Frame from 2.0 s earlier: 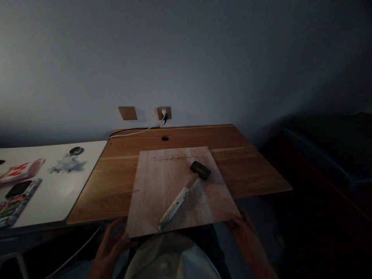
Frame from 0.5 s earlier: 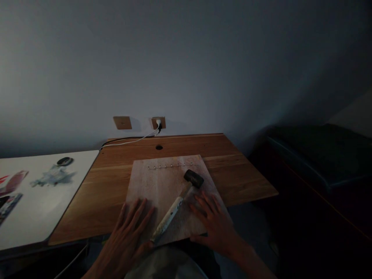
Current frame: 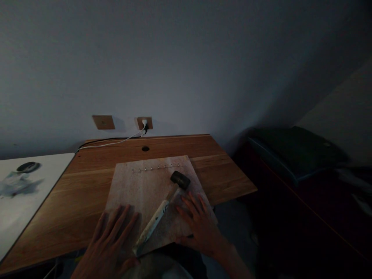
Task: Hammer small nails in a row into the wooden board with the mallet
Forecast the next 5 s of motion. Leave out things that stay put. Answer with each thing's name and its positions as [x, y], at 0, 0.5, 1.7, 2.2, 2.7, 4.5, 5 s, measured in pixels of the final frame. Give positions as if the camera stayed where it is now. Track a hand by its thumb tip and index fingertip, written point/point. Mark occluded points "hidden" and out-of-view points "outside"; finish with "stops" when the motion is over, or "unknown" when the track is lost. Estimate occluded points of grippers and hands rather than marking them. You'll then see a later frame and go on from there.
square wooden board: [158, 198] [163, 195] [212, 176] stops
black-headed mallet with white handle: [166, 204] [174, 200] [223, 179] stops
bunch of small nails: [156, 168] [162, 166] [203, 156] stops
left hand: [135, 255]/[138, 219] [149, 246]/[151, 214] [213, 199]/[206, 184] [213, 188]/[207, 174] [209, 189]/[205, 176] [207, 191]/[206, 174] [204, 185]/[205, 175]
right hand: [178, 242]/[175, 207] [191, 235]/[187, 202] [236, 188]/[231, 177] [235, 174]/[237, 168] unknown

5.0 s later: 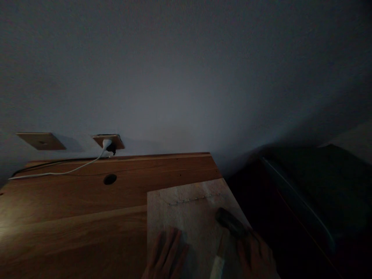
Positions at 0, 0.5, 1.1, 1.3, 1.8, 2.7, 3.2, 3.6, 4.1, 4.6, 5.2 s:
square wooden board: [201, 243] [201, 243] [201, 243] [201, 243] [201, 243] [158, 250] [142, 256] [142, 264] [138, 264] [131, 275] [128, 278]
black-headed mallet with white handle: [220, 252] [220, 252] [220, 252] [220, 252] [220, 252] [175, 267] [155, 271] [153, 275] [148, 276] outside outside
bunch of small nails: [194, 199] [194, 199] [194, 199] [194, 199] [194, 199] [157, 205] [138, 211] [137, 217] [134, 220] [124, 230] [124, 229]
left hand: [183, 270]/[187, 246] [182, 269]/[187, 246] outside/[188, 249] outside/[188, 249] outside/[188, 249] outside/[142, 261] outside outside outside outside outside/[93, 265]

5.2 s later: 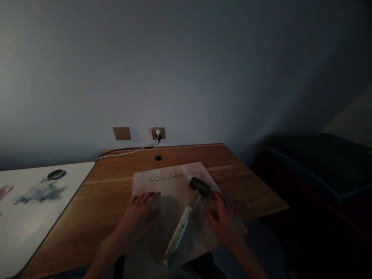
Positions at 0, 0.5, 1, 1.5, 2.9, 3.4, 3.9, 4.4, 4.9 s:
left hand: [157, 210]/[160, 194] [170, 177]/[170, 172] [168, 175]/[167, 176] [170, 175]/[169, 176] [168, 176]/[169, 177] stops
right hand: [210, 206]/[214, 193] [214, 206]/[215, 192] [193, 162]/[193, 166] [185, 172]/[190, 170] [186, 173]/[188, 173] [187, 171]/[187, 172] stops

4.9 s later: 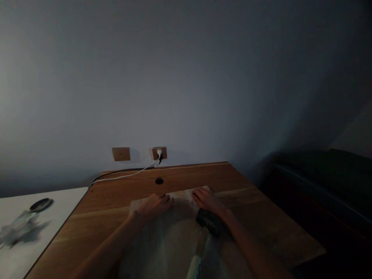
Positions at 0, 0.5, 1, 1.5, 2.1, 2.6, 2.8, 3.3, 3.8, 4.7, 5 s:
left hand: [168, 204]/[170, 204] [170, 206]/[169, 205] [171, 205]/[168, 204] [165, 206]/[165, 205] [168, 204]/[165, 204] [170, 204]/[165, 204] [171, 202]/[165, 204] [170, 204]/[165, 204] [169, 202]/[164, 203] [166, 196]/[164, 200] [167, 199]/[164, 201]
right hand: [193, 194]/[191, 196] [193, 194]/[192, 196] [193, 194]/[191, 196] [193, 194]/[192, 196] [193, 194]/[192, 196] [194, 195]/[192, 196] [194, 195]/[192, 196] [194, 194]/[193, 195] [194, 195]/[193, 195] [184, 201]/[182, 204] [185, 202]/[182, 204]

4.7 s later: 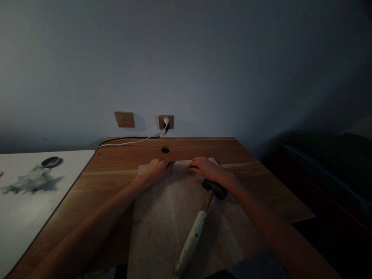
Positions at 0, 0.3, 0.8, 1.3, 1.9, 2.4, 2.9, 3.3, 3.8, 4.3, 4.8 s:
bunch of small nails: [184, 169] [184, 169] [182, 170] [181, 170] [179, 170] [180, 172] [175, 178] [174, 176] [175, 175] [178, 176] [178, 177]
left hand: [172, 163]/[169, 166] [173, 166]/[169, 167] [173, 166]/[170, 169] [172, 167]/[170, 169] [173, 168]/[170, 170] [178, 174]/[178, 175] [163, 185]/[165, 174] [155, 181]/[161, 173] [166, 180]/[172, 180] [172, 181]/[176, 180] [171, 184]/[176, 177]
right hand: [190, 169]/[187, 171] [190, 170]/[187, 171] [192, 170]/[186, 171] [185, 168]/[180, 170] [185, 169]/[182, 174] [186, 170]/[181, 172] [185, 178]/[178, 174] [181, 170]/[175, 168] [181, 178]/[176, 176] [186, 183]/[183, 180] [188, 185]/[181, 180]

